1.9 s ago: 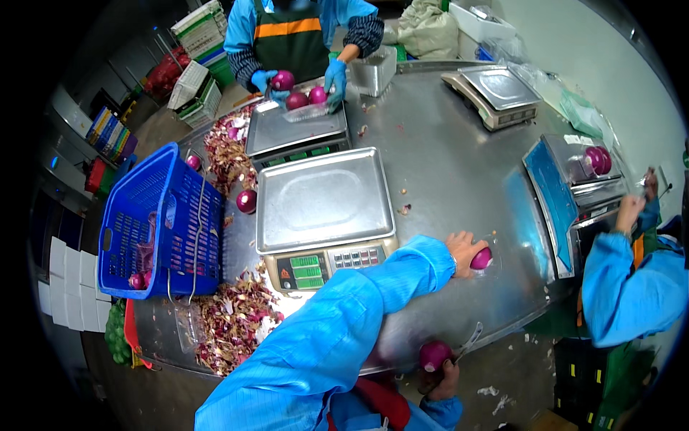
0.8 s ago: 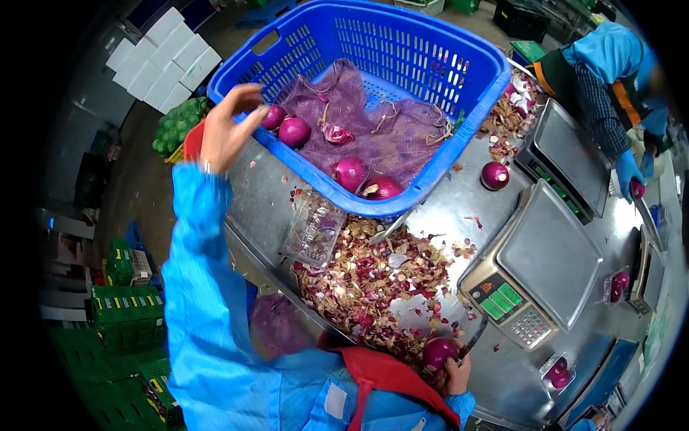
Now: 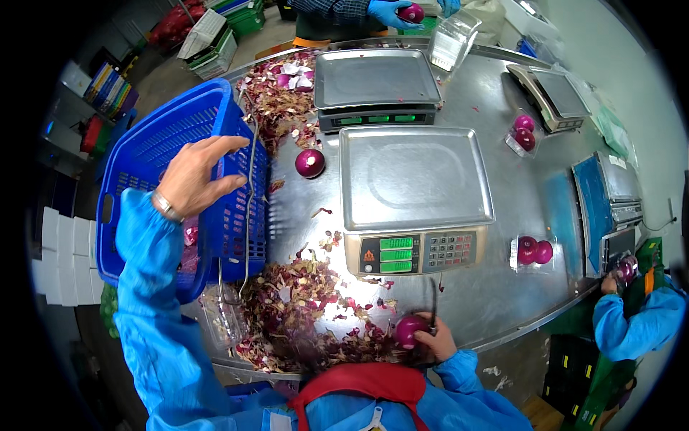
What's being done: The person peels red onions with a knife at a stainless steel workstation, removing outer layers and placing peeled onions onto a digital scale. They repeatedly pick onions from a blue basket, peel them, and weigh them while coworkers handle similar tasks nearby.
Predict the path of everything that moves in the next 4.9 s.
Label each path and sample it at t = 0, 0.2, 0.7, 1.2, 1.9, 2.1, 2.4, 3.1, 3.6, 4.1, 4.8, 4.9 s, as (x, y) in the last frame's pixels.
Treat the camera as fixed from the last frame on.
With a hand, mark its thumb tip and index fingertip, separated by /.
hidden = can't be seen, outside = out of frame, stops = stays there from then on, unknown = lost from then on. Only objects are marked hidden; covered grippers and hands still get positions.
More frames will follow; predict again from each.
curved peeling knife: (434, 307) (471, 304) (477, 309) (468, 318) (531, 248) (517, 293) (506, 306) (467, 314) (403, 311) (398, 317) (374, 326) (372, 324)
peeled red onion: (411, 331) (448, 318) (452, 318) (443, 325) (443, 319) stops
large red onion: (163, 260) (163, 260) (163, 260) (163, 260) (163, 260) (163, 260) (163, 260) (163, 260) (163, 260) (163, 260) (152, 282) (150, 288)
left hand: (234, 182)/(239, 143) (244, 167)/(244, 142) (251, 152)/(245, 128) (177, 236)/(172, 224) (178, 240)/(173, 232) (176, 243)/(172, 236) (175, 245)/(170, 237) (173, 249)/(168, 242) (147, 227)/(148, 224) (151, 245)/(146, 234) (165, 237)/(161, 225) (162, 235)/(159, 223)
right hand: (416, 334)/(418, 316) (449, 322)/(457, 307) (461, 312)/(467, 302) (460, 320)/(465, 312) (515, 252)/(511, 254) (501, 292)/(498, 295) (490, 307)/(487, 309) (452, 315)/(450, 315) (393, 334)/(394, 329) (389, 343)/(387, 343) (363, 346)/(363, 342) (362, 344)/(362, 340)

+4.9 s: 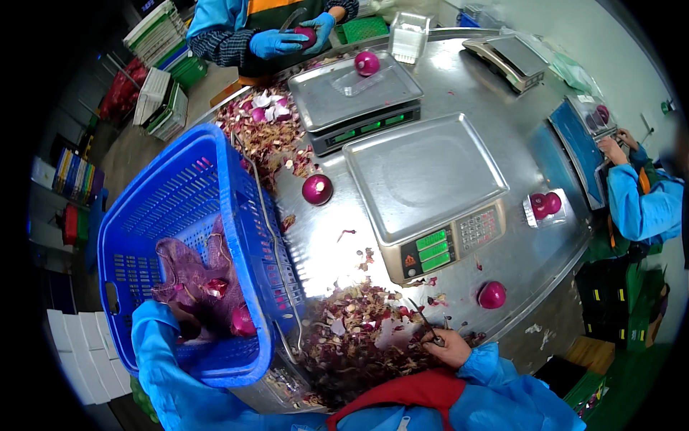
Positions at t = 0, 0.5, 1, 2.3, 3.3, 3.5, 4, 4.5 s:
curved peeling knife: (427, 324) (424, 320) (436, 336) (431, 344) (450, 332) (414, 347) (416, 344) (442, 338)
large red onion: (204, 373) outside (424, 363) (404, 373) (406, 354) (408, 358) (416, 361) (410, 380)
left hand: (179, 307)/(171, 296) outside/(162, 345) (424, 370)/(405, 337) (412, 388)/(377, 352) (402, 368)/(385, 333) (406, 367)/(390, 337) (421, 364)/(400, 341) (405, 384)/(396, 359)
right hand: (425, 346)/(423, 342) (425, 341)/(421, 337) (432, 350)/(421, 334) (449, 351)/(447, 345) (441, 339)/(440, 336) (444, 348)/(443, 341) (446, 348)/(447, 338) (453, 345)/(450, 338)

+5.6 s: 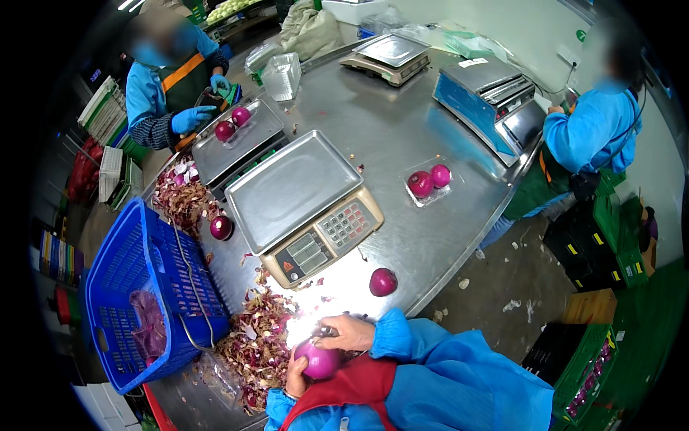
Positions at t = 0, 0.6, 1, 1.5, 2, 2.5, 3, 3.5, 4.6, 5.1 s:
curved peeling knife: (326, 333) (328, 328) (338, 330) (351, 323) (354, 319) (353, 325) (339, 309) (345, 312) (333, 322) (323, 317)
large red onion: (319, 358) (322, 360) (326, 361) (331, 357) (331, 351) (329, 353) (319, 345) (314, 339) (292, 347) (299, 345)
left hand: (302, 359)/(308, 344) (315, 360)/(313, 340) (316, 361)/(316, 342) (321, 363)/(321, 339) (325, 358)/(327, 334) (315, 349)/(325, 332) (289, 337)/(315, 331) (285, 343)/(317, 335) (265, 341)/(293, 328) (271, 338)/(304, 329)
right hand: (320, 344)/(315, 334) (320, 336)/(321, 332) (327, 339)/(329, 337) (343, 338)/(343, 338) (348, 334)/(348, 332) (349, 337)/(349, 334) (334, 333)/(338, 329) (334, 324)/(339, 324) (339, 333)/(343, 327) (332, 335)/(335, 326)

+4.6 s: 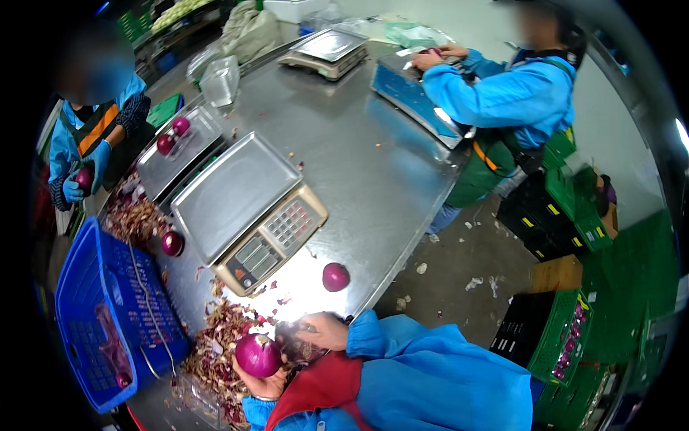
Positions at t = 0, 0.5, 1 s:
curved peeling knife: (293, 324) (282, 321) (279, 318)
large red onion: (258, 356) (264, 352) (277, 351)
left hand: (231, 353)/(255, 336) (236, 349)/(266, 336) (243, 350)/(274, 338)
right hand: (301, 335)/(304, 328) (294, 338)/(295, 328) (287, 337)/(287, 329)

